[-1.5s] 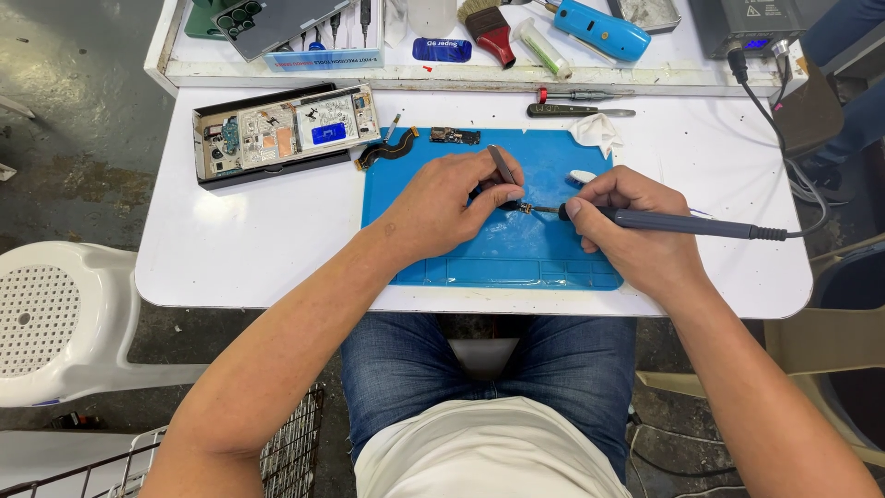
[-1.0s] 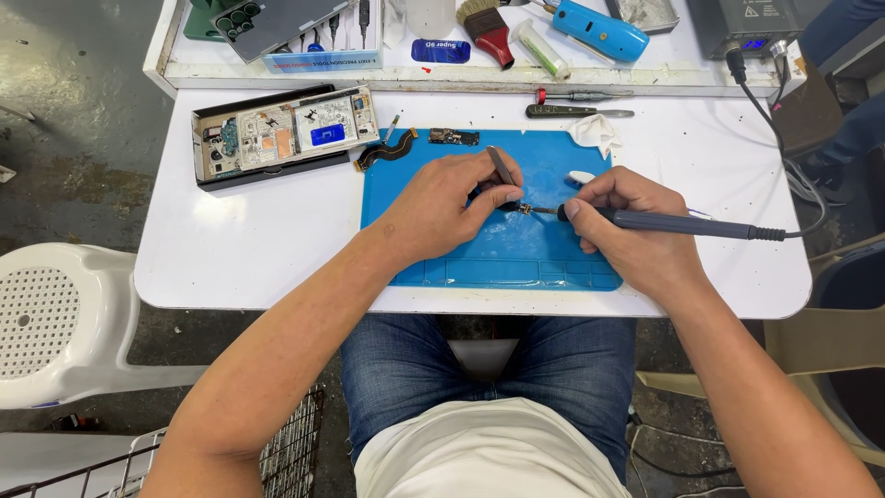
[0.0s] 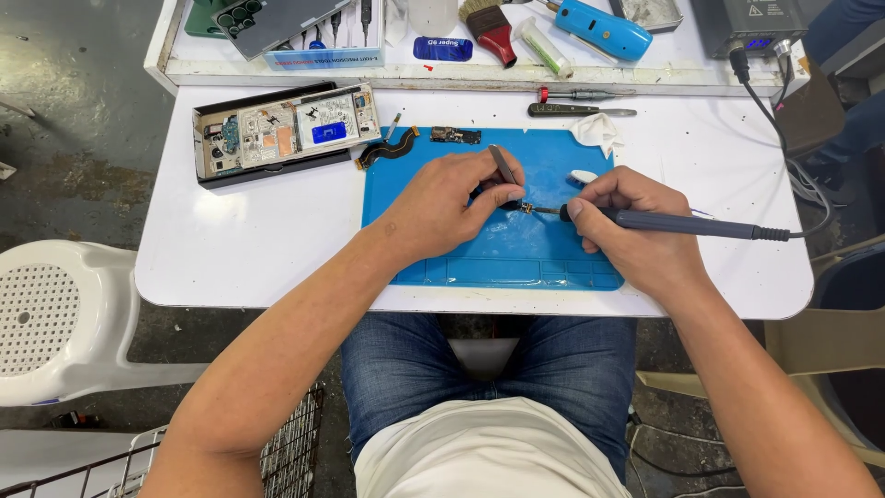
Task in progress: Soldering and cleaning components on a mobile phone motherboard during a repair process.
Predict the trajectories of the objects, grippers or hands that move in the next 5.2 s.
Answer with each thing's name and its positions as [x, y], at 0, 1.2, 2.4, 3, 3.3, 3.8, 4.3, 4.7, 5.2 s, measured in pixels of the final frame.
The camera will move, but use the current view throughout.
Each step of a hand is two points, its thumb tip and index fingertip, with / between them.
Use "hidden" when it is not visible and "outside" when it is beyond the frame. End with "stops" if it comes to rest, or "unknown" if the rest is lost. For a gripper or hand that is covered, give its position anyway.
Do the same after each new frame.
dark blue-grey soldering iron: [664, 223] [664, 222] [664, 223] [662, 177] [661, 188] [649, 208] [684, 178] [681, 203] [690, 224]
left hand: [520, 189]/[522, 183] [521, 189]/[521, 184] [521, 189]/[522, 182] [520, 190]/[520, 192] [520, 190]/[520, 192] [517, 191]/[520, 192] [519, 190]/[520, 190] [520, 190]/[520, 192] [510, 175]/[508, 171]
right hand: [572, 203]/[576, 207] [572, 204]/[576, 207] [574, 203]/[577, 208] [602, 153]/[594, 160] [600, 162]/[597, 167] [605, 202]/[582, 178] [641, 177]/[632, 143] [593, 179]/[605, 196] [612, 184]/[614, 182]

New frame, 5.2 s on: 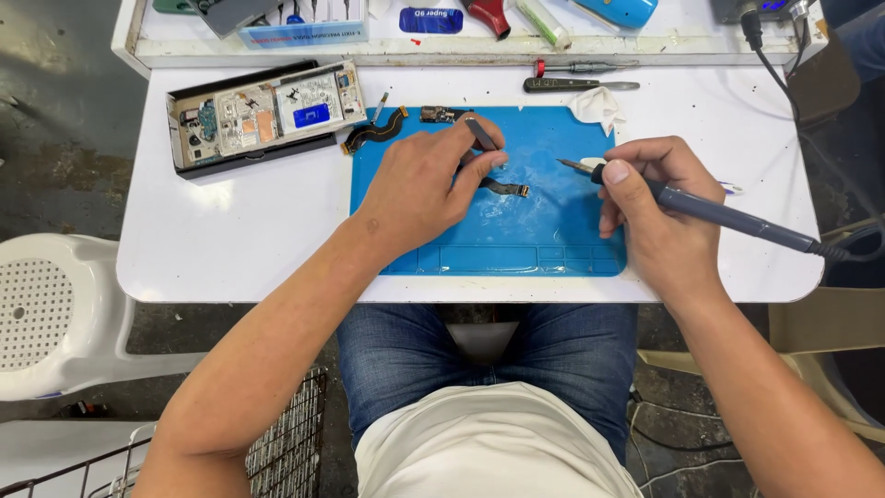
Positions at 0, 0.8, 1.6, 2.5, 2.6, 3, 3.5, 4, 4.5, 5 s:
dark blue-grey soldering iron: [691, 205] [682, 199] [671, 203] [648, 166] [652, 166] [655, 156] [650, 167] [650, 161] [652, 160] [635, 179]
wavy black flex cable: [498, 187] [492, 166] [497, 179] stops
left hand: [499, 156]/[497, 151] [495, 139]/[503, 129] [483, 166]/[480, 169] [492, 139]/[495, 132] [493, 139]/[497, 132] [497, 144]/[498, 136] [496, 145]/[498, 131] [498, 145]/[499, 136] stops
right hand: [609, 163]/[610, 161] [588, 169]/[589, 171] [588, 165]/[587, 149] [557, 143]/[570, 140] [560, 143]/[576, 140] [560, 135]/[576, 150] [557, 137]/[577, 133] [554, 135]/[565, 151] [556, 135]/[573, 149] [550, 146]/[564, 161]

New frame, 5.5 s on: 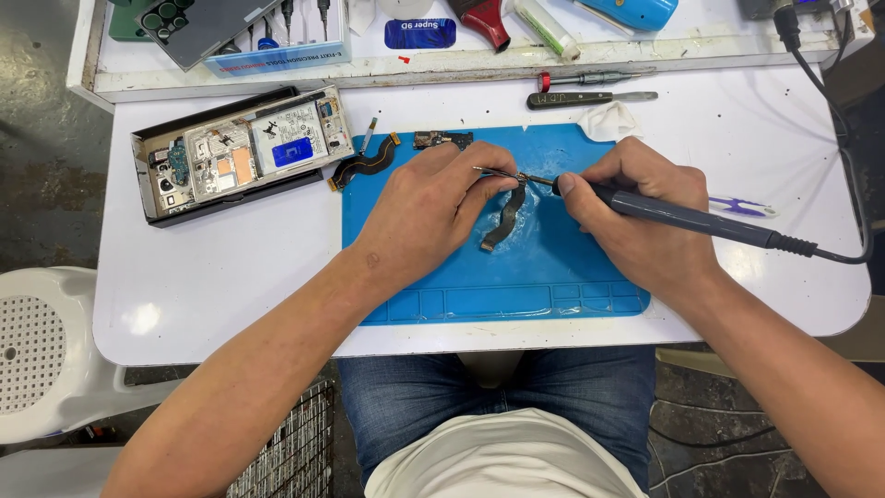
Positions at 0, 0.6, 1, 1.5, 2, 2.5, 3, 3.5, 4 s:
dark blue-grey soldering iron: [666, 212] [668, 210] [669, 208] [673, 207] [670, 205] [668, 204] [666, 204] [665, 203] [681, 200]
right hand: [567, 178]/[582, 193] [567, 176]/[585, 191] [567, 175]/[584, 193] [569, 175]/[587, 190] [566, 175]/[584, 188] [563, 175]/[580, 188] [563, 175]/[579, 186] [559, 176]/[579, 188] [578, 160]/[595, 174]

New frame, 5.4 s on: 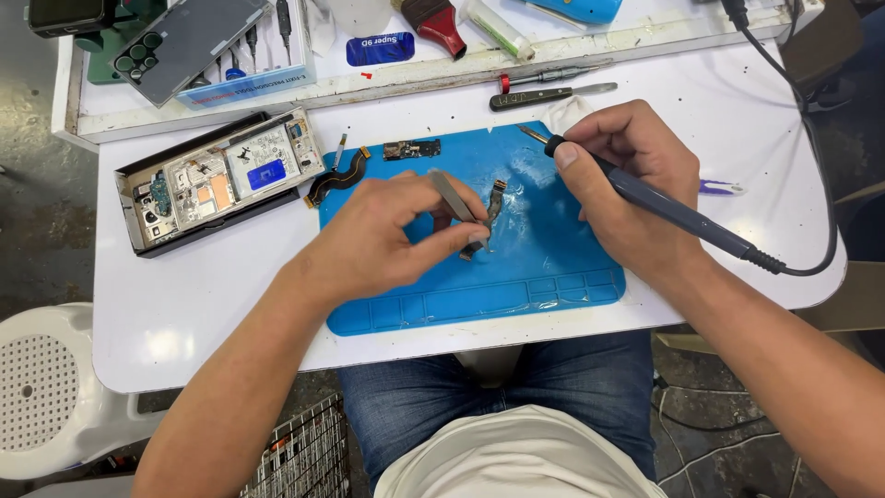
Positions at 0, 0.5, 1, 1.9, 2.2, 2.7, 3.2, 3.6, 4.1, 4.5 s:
dark blue-grey soldering iron: [650, 198] [644, 201] [669, 171] [658, 189] [671, 173] [658, 180] [657, 186] [658, 184] stops
metal tweezers: [456, 205] [427, 199] [409, 159] [452, 181] [458, 184] [475, 198] stops
wavy black flex cable: [489, 216] [480, 220] [461, 204] [475, 208] [479, 208] [492, 207] [497, 205] stops
left hand: [480, 235]/[464, 242] [457, 217]/[432, 233] [439, 168]/[442, 173] [482, 192]/[482, 187] [486, 197]/[483, 189] [493, 207]/[485, 199] stops
right hand: [563, 146]/[572, 143] [558, 152]/[566, 147] [568, 150]/[573, 132] [554, 172]/[565, 149] [564, 165]/[557, 172] [555, 172]/[560, 185] [552, 175]/[552, 189] [556, 176]/[555, 190] [555, 171]/[560, 191] [555, 168]/[557, 187]

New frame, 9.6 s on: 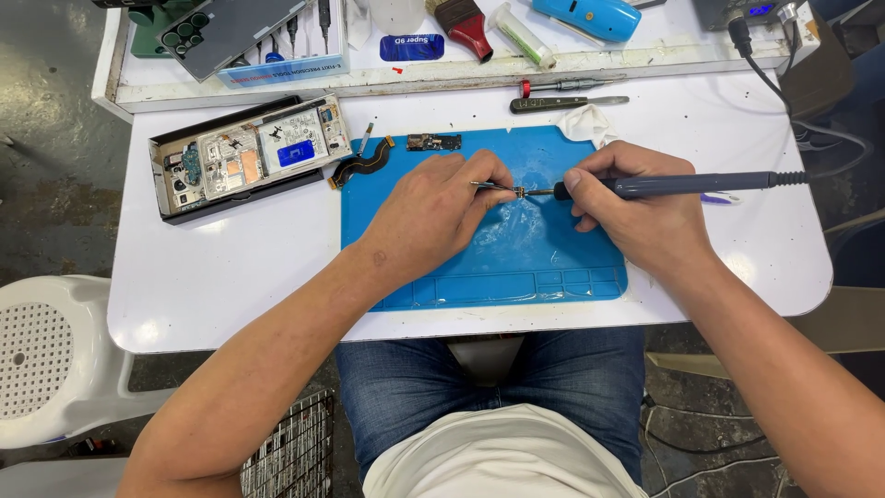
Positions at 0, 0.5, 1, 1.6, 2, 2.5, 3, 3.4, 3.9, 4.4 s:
dark blue-grey soldering iron: [665, 184] [666, 185] [669, 181] [707, 124] [674, 168] [696, 193] outside outside outside hidden
metal tweezers: [491, 185] [491, 185] [492, 185] [492, 187] [479, 180] [469, 181] [483, 129] [409, 200] [445, 179] [481, 158]
wavy black flex cable: [517, 192] [518, 193] [518, 192] [512, 194] [485, 204] stops
white and purple toothbrush: [709, 196] [709, 196] [709, 196] [709, 196] [709, 196] [709, 196] [709, 196] [709, 196] [709, 196] [609, 203]
left hand: [509, 196]/[503, 188] [508, 195]/[502, 188] [508, 196]/[502, 188] [507, 199]/[504, 187] [498, 192]/[493, 176] [489, 186]/[493, 175] [509, 138]/[510, 135] [402, 214]/[404, 206] [344, 207]/[357, 201] [461, 158]/[475, 149]
right hand: [567, 173]/[570, 185] [565, 173]/[568, 185] [566, 172]/[571, 186] [635, 109]/[630, 136] [600, 166]/[595, 147] [623, 203]/[594, 183] outside outside [462, 140]/[459, 134] [617, 209]/[616, 196]

